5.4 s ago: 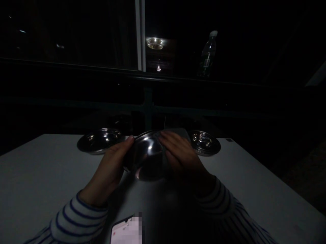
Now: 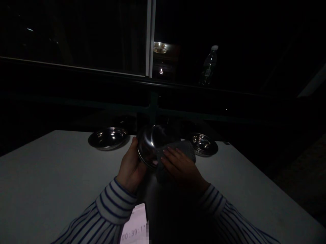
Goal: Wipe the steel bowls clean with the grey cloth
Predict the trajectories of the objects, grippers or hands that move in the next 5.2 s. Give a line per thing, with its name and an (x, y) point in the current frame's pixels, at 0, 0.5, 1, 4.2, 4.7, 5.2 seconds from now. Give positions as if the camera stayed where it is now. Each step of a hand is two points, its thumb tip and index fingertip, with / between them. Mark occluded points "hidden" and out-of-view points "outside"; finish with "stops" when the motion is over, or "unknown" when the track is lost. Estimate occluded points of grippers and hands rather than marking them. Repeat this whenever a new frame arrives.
steel bowl: (157, 146) (156, 143) (155, 140) (163, 142) (161, 152) (164, 149)
grey cloth: (176, 152) (173, 145) (169, 144) (173, 145) (173, 141) (174, 144)
right hand: (170, 169)/(163, 160) (166, 160)/(158, 154) (159, 164)/(152, 156) (154, 170)/(148, 161) (175, 146)/(169, 137) (178, 142)/(172, 133)

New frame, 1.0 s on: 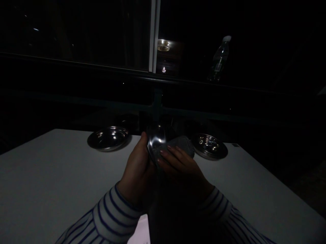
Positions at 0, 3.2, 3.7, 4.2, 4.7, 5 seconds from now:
steel bowl: (161, 144) (171, 146) (168, 159) (172, 156) (170, 154) (170, 157)
grey cloth: (176, 148) (182, 149) (182, 145) (183, 148) (183, 147) (188, 149)
left hand: (153, 131)/(166, 133) (156, 133)/(164, 153) (152, 133)/(160, 155) (165, 137)/(164, 154) (157, 134)/(160, 153) (160, 136)/(164, 143)
right hand: (166, 171)/(156, 162) (159, 181)/(152, 169) (185, 151)/(177, 140) (187, 146)/(180, 135) (165, 173)/(158, 158) (193, 143)/(185, 134)

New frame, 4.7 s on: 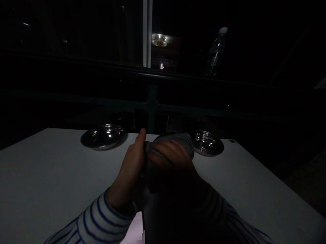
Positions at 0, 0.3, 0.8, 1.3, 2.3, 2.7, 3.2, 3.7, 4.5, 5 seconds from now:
steel bowl: (161, 150) (161, 154) (158, 162) (158, 142) (153, 137) (150, 136) (152, 137) (157, 145) (157, 157) (154, 161)
grey cloth: (174, 143) (180, 145) (174, 143) (169, 147) (173, 143) (174, 145) (176, 148) (179, 140) (175, 146) (175, 142)
left hand: (147, 130)/(151, 150) (150, 132)/(156, 139) (151, 137)/(155, 144) (146, 137)/(152, 135) (132, 135)/(140, 127) (129, 133)/(137, 122) (130, 132)/(136, 123) (135, 130)/(142, 129) (151, 134)/(156, 138) (148, 130)/(149, 148)
right hand: (155, 170)/(148, 156) (185, 139)/(177, 130) (154, 167)/(147, 152) (147, 175)/(139, 162) (155, 166)/(148, 156) (164, 161)/(163, 147) (173, 155)/(185, 135) (185, 141)/(185, 125) (180, 147)/(174, 129) (165, 161)/(158, 143)

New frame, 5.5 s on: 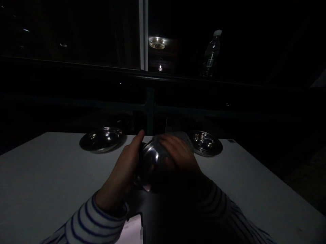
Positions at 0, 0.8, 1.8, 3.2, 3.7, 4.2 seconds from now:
steel bowl: (154, 164) (147, 140) (158, 158) (160, 162) (157, 162) (159, 159)
grey cloth: (174, 142) (170, 150) (167, 147) (174, 140) (169, 148) (168, 150)
left hand: (147, 134)/(149, 150) (124, 133)/(131, 125) (154, 138)/(160, 148) (148, 138)/(154, 140) (148, 137)/(154, 141) (147, 139)/(154, 143)
right hand: (164, 160)/(157, 143) (172, 158)/(176, 137) (172, 147)/(166, 136) (169, 155)/(161, 142) (164, 162)/(157, 152) (165, 166)/(158, 155)

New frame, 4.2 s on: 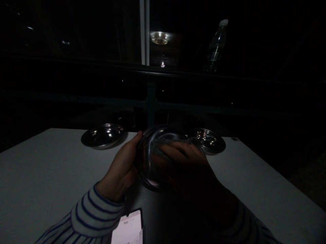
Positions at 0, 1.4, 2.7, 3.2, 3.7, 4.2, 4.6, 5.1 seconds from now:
steel bowl: (158, 155) (156, 153) (160, 146) (155, 140) (149, 136) (150, 135) (152, 135) (147, 134)
grey cloth: (167, 146) (178, 137) (163, 148) (164, 149) (166, 149) (163, 152) (162, 154) (173, 145)
left hand: (146, 135)/(153, 139) (145, 131)/(149, 137) (139, 134)/(146, 134) (132, 132)/(139, 128) (126, 130)/(134, 125) (121, 128)/(128, 123) stops
right hand: (164, 163)/(157, 151) (179, 147)/(173, 136) (157, 170)/(149, 157) (156, 174)/(148, 161) (156, 173)/(150, 163) (159, 174)/(154, 165) (159, 176)/(154, 167) (166, 167)/(164, 160)

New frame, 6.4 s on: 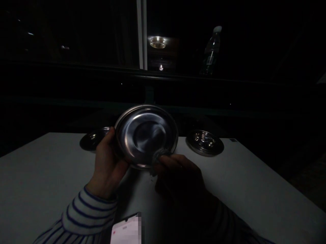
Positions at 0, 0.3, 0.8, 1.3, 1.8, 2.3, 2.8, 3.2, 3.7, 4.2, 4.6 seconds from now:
steel bowl: (146, 136) (147, 138) (150, 143) (153, 147) (152, 148) (153, 147) (152, 144) (154, 149) (159, 158) (159, 160) (160, 163)
grey cloth: (161, 156) (168, 150) (174, 144) (176, 145) (179, 146) (177, 141) (171, 151) (178, 143) (177, 137) (170, 139) (167, 140)
left hand: (118, 130)/(126, 125) (118, 130)/(126, 126) (124, 131)/(130, 129) (128, 131)/(133, 131) (131, 133)/(137, 134) (128, 133)/(134, 132) (129, 133)/(133, 131) (132, 134)/(138, 135) (142, 138)/(148, 141) (145, 138)/(151, 142) (148, 140)/(153, 144)
right hand: (165, 171)/(160, 162) (168, 165)/(165, 157) (175, 158)/(171, 151) (180, 155)/(175, 149) (182, 154)/(176, 147) (176, 158)/(171, 149) (175, 164)/(169, 156) (182, 153)/(175, 146) (179, 149)/(172, 140) (169, 156)/(162, 145) (161, 162)/(157, 151)

